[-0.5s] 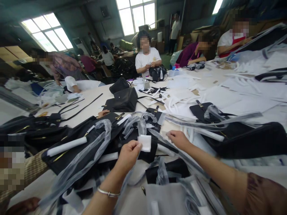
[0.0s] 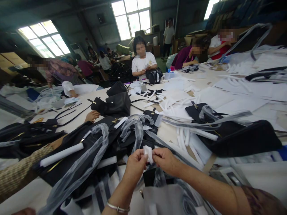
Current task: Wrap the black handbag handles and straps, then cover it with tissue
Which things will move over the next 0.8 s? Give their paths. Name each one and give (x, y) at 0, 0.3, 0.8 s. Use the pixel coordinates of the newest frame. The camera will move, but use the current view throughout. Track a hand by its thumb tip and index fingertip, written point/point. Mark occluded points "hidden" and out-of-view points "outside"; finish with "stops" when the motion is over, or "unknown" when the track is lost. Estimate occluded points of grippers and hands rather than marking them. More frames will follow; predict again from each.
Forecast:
small white foam piece: (148, 153) (146, 154) (145, 177)
left hand: (148, 156)/(148, 154) (147, 159)/(148, 156) (144, 178)/(146, 174)
right hand: (154, 158)/(153, 163) (147, 165)/(146, 165) (149, 180)/(153, 186)

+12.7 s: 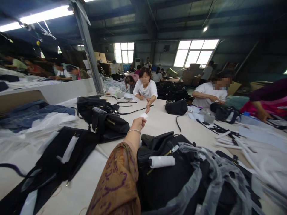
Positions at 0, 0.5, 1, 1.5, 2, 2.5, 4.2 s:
left hand: (143, 115)/(144, 117) (148, 115)/(148, 117) (154, 111)/(153, 113) unknown

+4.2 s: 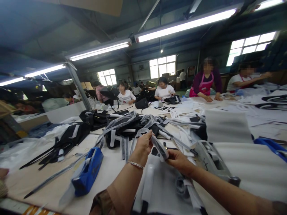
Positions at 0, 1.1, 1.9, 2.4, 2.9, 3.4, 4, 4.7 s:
black strap in clear plastic sleeve: (159, 148) (205, 120) (163, 177) (164, 186) (161, 170) (153, 186) (158, 181) (157, 170)
left hand: (152, 129)/(151, 133) (149, 114)/(148, 116) (170, 173)/(171, 183) (167, 172)/(172, 178) (159, 158)/(164, 160) (144, 117)/(145, 117) (159, 179)/(159, 182) (158, 184)/(159, 185)
right hand: (165, 161)/(164, 160) (221, 131)/(207, 124) (165, 144)/(162, 153) (153, 153)/(151, 157) (157, 180)/(162, 191) outside (162, 195)/(166, 210) (167, 188)/(162, 194)

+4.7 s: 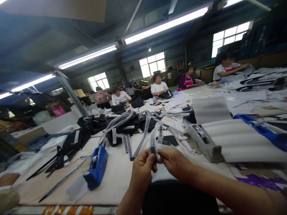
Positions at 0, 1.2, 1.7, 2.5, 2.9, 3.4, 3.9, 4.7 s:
black strap in clear plastic sleeve: (154, 146) (153, 147) (158, 149) (156, 150) (155, 147) (152, 151) (156, 152) (157, 152)
left hand: (155, 153)/(156, 156) (156, 158)/(154, 166) (160, 167)/(160, 175) (158, 165)/(158, 171) (155, 155)/(153, 160) (154, 158)/(155, 167) (159, 164)/(159, 171) (158, 162)/(156, 167)
right hand: (162, 158)/(159, 162) (157, 165)/(160, 173) (157, 156)/(164, 161) (156, 157)/(162, 160) (159, 164)/(160, 170) (154, 164)/(161, 170) (156, 151)/(162, 158) (157, 150)/(161, 154)

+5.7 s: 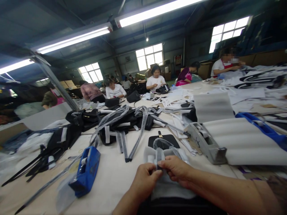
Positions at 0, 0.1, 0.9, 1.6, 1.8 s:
black strap in clear plastic sleeve: (159, 159) (160, 156) (161, 160) (164, 169) (167, 182)
left hand: (160, 171)/(156, 178) (159, 160)/(154, 172) (148, 166)/(148, 166) (155, 194)/(153, 200) (158, 200)/(159, 206)
right hand: (159, 164)/(163, 166) (158, 166)/(163, 169) (161, 161)/(165, 163) (163, 171)/(169, 173) (163, 187)/(168, 186)

